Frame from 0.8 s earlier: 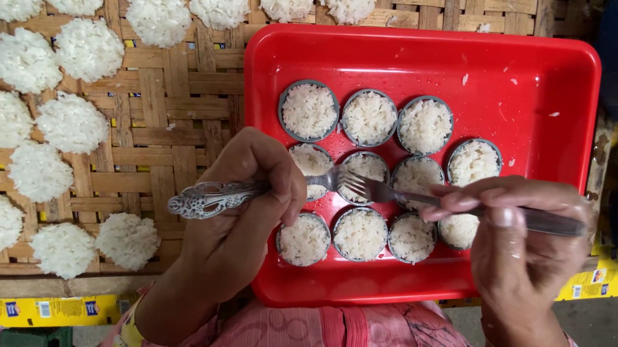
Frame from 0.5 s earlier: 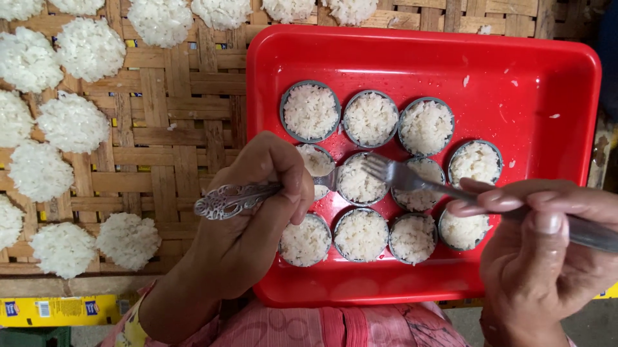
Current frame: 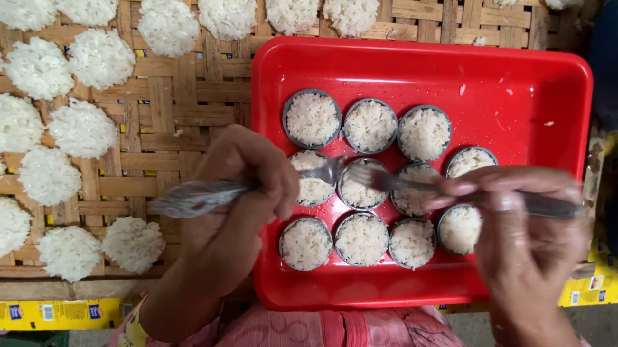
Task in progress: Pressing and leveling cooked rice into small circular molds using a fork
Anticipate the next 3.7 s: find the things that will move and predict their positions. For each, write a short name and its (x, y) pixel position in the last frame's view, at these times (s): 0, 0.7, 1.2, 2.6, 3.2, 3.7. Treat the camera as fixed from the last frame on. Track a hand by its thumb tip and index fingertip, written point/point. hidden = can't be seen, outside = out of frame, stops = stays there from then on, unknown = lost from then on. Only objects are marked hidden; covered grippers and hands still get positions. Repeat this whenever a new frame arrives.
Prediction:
ornate-handled silver fork: (251, 186) (277, 146) (292, 152) (415, 140) (410, 141) (408, 140)
plain-handled steel fork: (464, 193) (488, 128) (538, 112) (584, 121) (591, 124) (568, 126)
left hand: (274, 192)/(269, 190) (292, 145)/(291, 147) (302, 151)/(299, 156) (427, 141)/(427, 148) (423, 138)/(425, 151) (425, 139)/(419, 149)
right hand: (500, 188)/(489, 188) (534, 108)/(526, 108) outside/(599, 96) outside outside outside

